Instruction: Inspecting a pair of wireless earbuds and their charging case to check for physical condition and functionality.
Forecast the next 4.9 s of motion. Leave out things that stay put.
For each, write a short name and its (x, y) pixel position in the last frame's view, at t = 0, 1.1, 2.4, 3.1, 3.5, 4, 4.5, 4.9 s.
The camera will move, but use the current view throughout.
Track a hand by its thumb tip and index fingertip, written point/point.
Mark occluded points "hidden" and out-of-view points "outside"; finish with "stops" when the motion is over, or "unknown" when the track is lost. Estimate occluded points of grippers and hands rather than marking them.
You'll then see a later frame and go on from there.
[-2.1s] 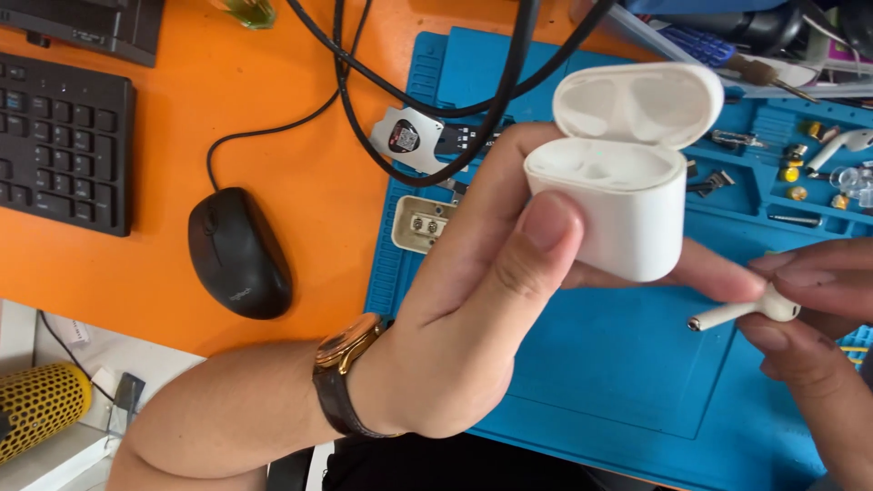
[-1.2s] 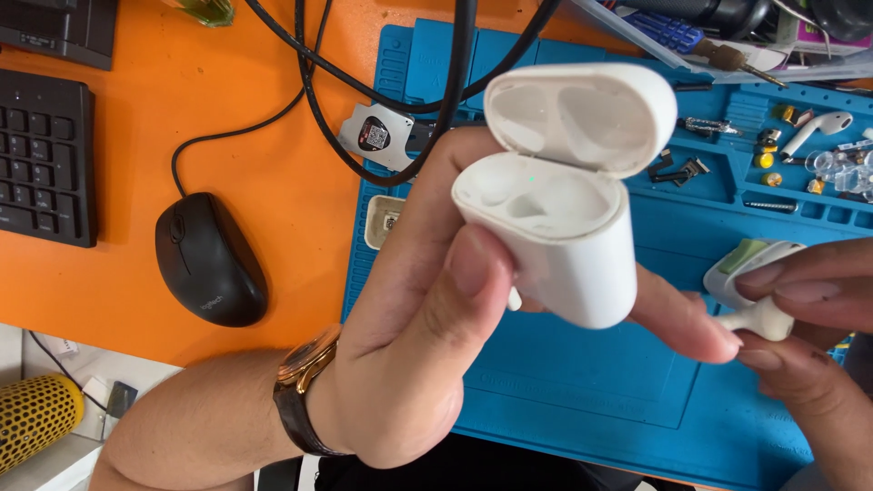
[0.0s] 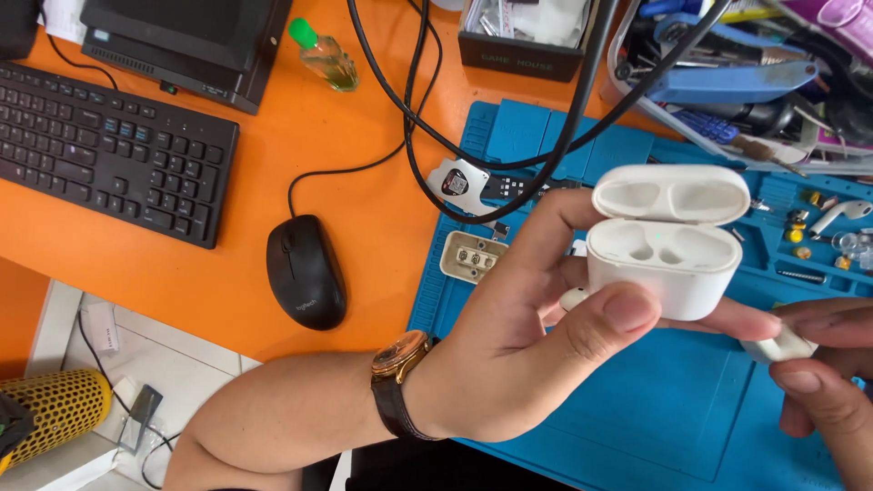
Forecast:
white earbud charging case: (666, 251) (656, 349) (645, 326) (664, 328) (653, 288) (650, 273) (655, 281) (659, 283)
white wireless earbud: (783, 345) (770, 427) (744, 416) (766, 410) (766, 395) (755, 388) (763, 389) (765, 389)
white wireless earbud: (574, 299) (586, 364) (557, 341) (569, 340) (564, 316) hidden hidden hidden
left hand: (632, 303)/(669, 223) (627, 383)/(675, 305) (606, 354)/(667, 292) (619, 355)/(668, 290) (621, 316)/(653, 249) (611, 300)/(651, 242) (618, 308)/(653, 255) (616, 307)/(657, 252)
right hand: (771, 352)/(788, 318) (738, 466)/(777, 433) (729, 440)/(785, 405) (734, 426)/(805, 395) (736, 422)/(807, 392) (746, 426)/(785, 365) (763, 419)/(781, 349) (774, 413)/(774, 345)

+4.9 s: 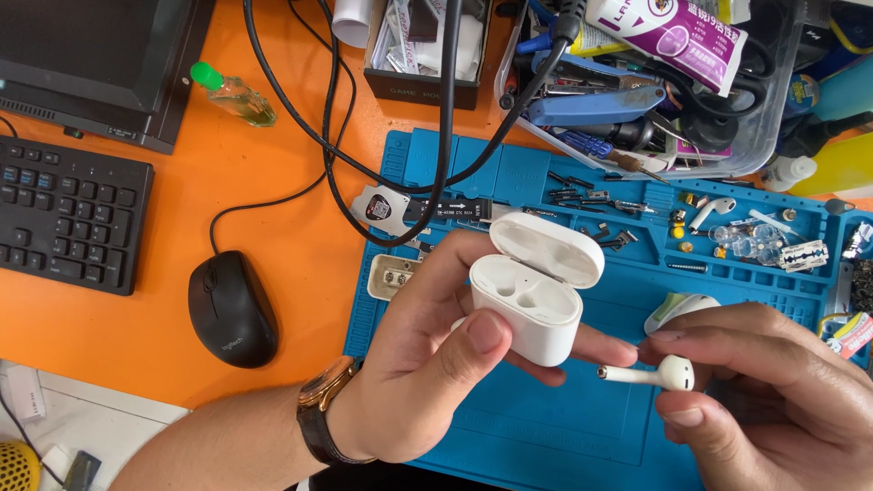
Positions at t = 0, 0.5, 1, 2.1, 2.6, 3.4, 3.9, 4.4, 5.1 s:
white earbud charging case: (535, 292) (535, 293) (536, 293) (551, 282) (617, 360) (608, 330) (607, 336) (609, 343) (603, 345)
white wireless earbud: (656, 375) (655, 379) (655, 379) (687, 379) (718, 359) (770, 345) (729, 336) (735, 357) (660, 365)
white wireless earbud: hidden hidden (459, 325) (474, 319) (533, 362) (522, 339) (527, 341) (526, 344) (528, 348)
left hand: (491, 319)/(539, 263) (495, 320)/(542, 267) (496, 320)/(540, 265) (527, 331)/(539, 265) (591, 397)/(606, 323) (579, 365)/(600, 301) (583, 370)/(599, 303) (578, 373)/(596, 309) (583, 372)/(596, 311)
right hand: (663, 396)/(662, 333) (666, 388)/(657, 339) (671, 383)/(653, 345) (727, 377)/(676, 353) (725, 388)/(748, 356) (790, 361)/(794, 321) (758, 347)/(781, 319) (757, 359)/(769, 318) (671, 383)/(692, 333)

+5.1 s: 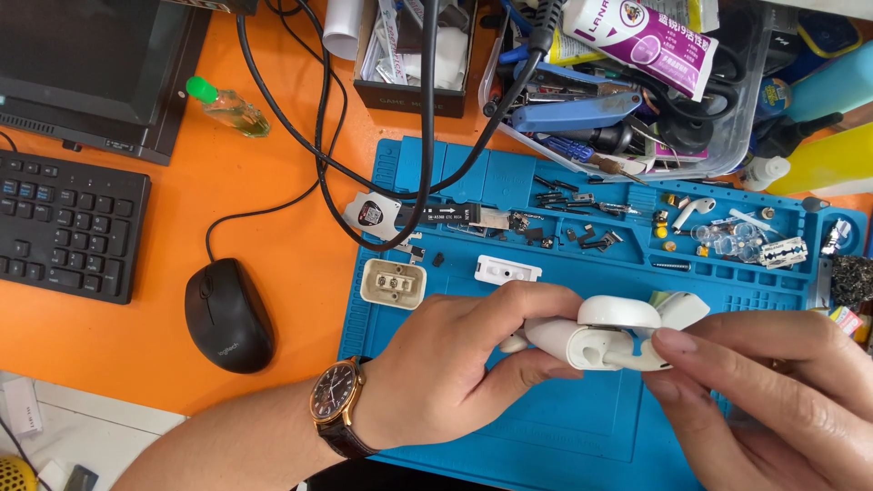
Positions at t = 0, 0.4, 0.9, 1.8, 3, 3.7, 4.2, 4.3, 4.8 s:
white wireless earbud: (641, 357) (618, 352) (618, 354) (617, 356) (615, 355) (616, 355) (615, 353) (615, 353) (626, 370)
right hand: (653, 374)/(670, 325) (638, 386)/(650, 331) (631, 387)/(647, 327) (631, 388)/(641, 328) (631, 395)/(634, 330) (629, 391)/(632, 326) (623, 386)/(630, 327) (622, 387)/(629, 328) (629, 387)/(629, 338)

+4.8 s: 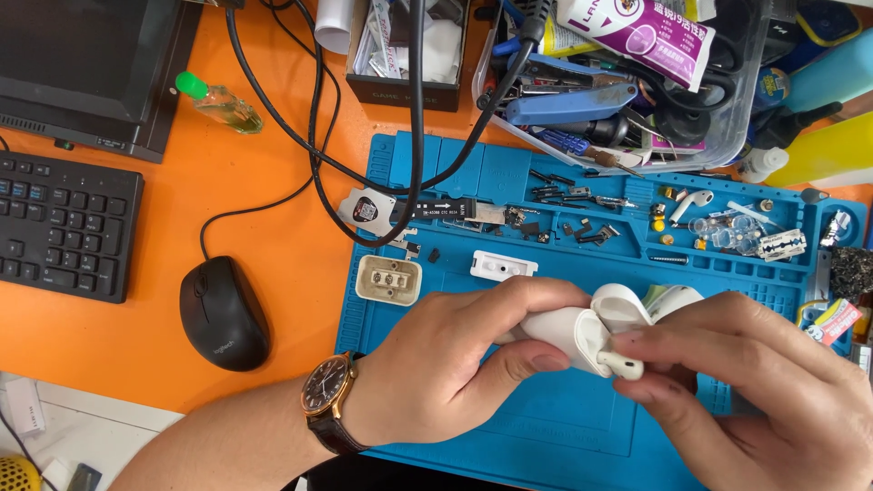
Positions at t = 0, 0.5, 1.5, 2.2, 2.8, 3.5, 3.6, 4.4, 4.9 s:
right hand: (625, 381)/(625, 333) (643, 388)/(645, 328) (645, 388)/(647, 328) (641, 390)/(646, 328) (638, 394)/(640, 332) (629, 394)/(633, 332) (628, 395)/(634, 332) (617, 395)/(627, 329) (614, 390)/(619, 328)

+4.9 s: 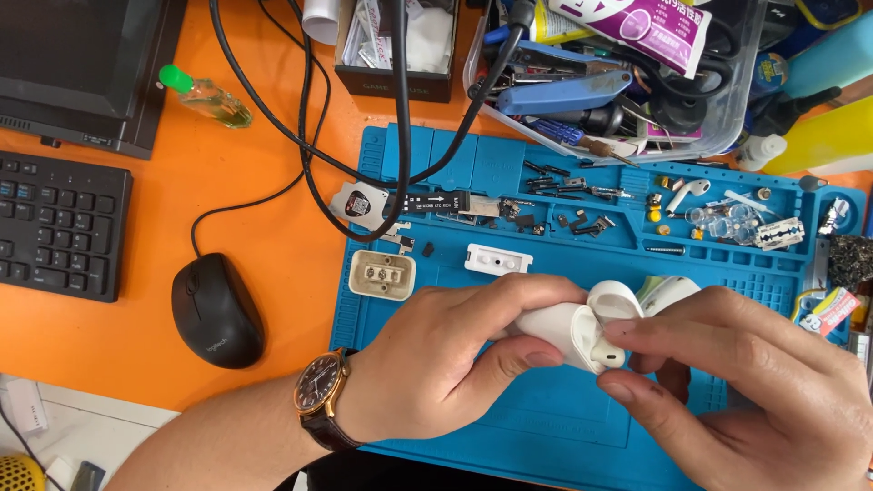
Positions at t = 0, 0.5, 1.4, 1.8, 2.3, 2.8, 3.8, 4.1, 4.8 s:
white earbud charging case: (572, 329) (571, 329) (572, 331) (571, 330) (536, 259) (529, 276) (575, 330) (574, 345) (584, 330)
white wireless earbud: (607, 353) (608, 353) (609, 357) (609, 354) (545, 248) (546, 289) (599, 356) (602, 366) (608, 352)
white wireless earbud: hidden hidden hidden hidden hidden (542, 338) (658, 344) (647, 333) (576, 343)
left hand: (548, 349)/(580, 299) (548, 349)/(579, 298) (549, 350)/(579, 298) (550, 352)/(579, 299) (511, 277)/(561, 252) (492, 312)/(540, 238) (544, 348)/(586, 310) (549, 358)/(592, 325) (555, 353)/(582, 300)
right hand: (608, 382)/(613, 319) (607, 378)/(613, 317) (609, 385)/(612, 323) (610, 377)/(634, 300) (492, 376)/(514, 335) (536, 334)/(555, 313) (677, 354)/(692, 318) (667, 325)/(680, 308) (692, 334)/(656, 288)

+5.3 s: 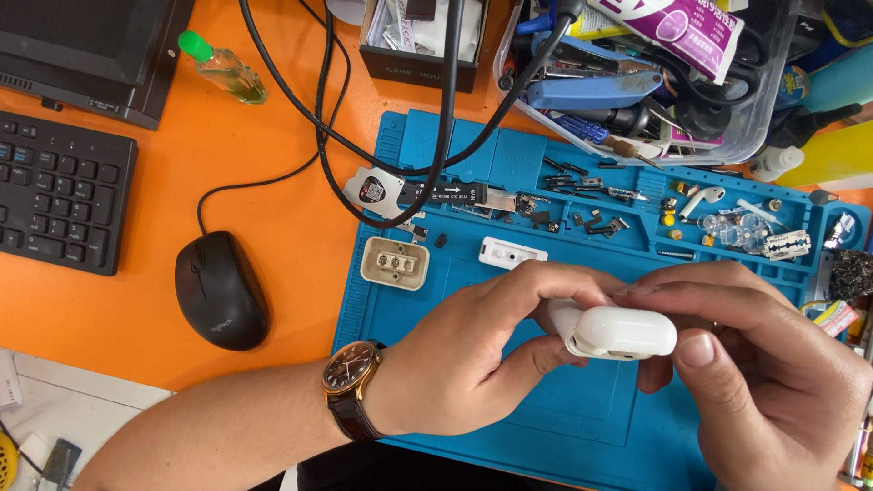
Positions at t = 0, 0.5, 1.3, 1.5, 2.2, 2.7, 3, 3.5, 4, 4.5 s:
white earbud charging case: (610, 330) (618, 340) (618, 344) (619, 344) (619, 345) (620, 346) (620, 345) (618, 342) (615, 342) (635, 435)
white wireless earbud: (623, 355) (628, 359) (627, 360) (628, 361) (627, 361) (628, 362) (628, 362) (626, 360) (626, 360) (652, 471)
white wireless earbud: (596, 348) (590, 355) (589, 356) (590, 356) (588, 355) (589, 356) (590, 356) (589, 350) (589, 349) (629, 430)
left hand: (581, 345)/(600, 298) (580, 343)/(633, 302) (589, 347)/(639, 318) (590, 347)/(640, 320) (590, 354)/(640, 312) (590, 351)/(638, 313) (589, 350)/(637, 313) (579, 347)/(632, 305) (582, 350)/(624, 294) (578, 452)/(651, 360)
right hand: (687, 335)/(644, 294) (690, 333)/(647, 298) (690, 336)/(645, 298) (689, 335)/(645, 297) (687, 335)/(644, 298) (687, 339)/(641, 300) (688, 339)/(645, 301) (686, 338)/(641, 300) (687, 337)/(645, 295) (721, 381)/(679, 302)

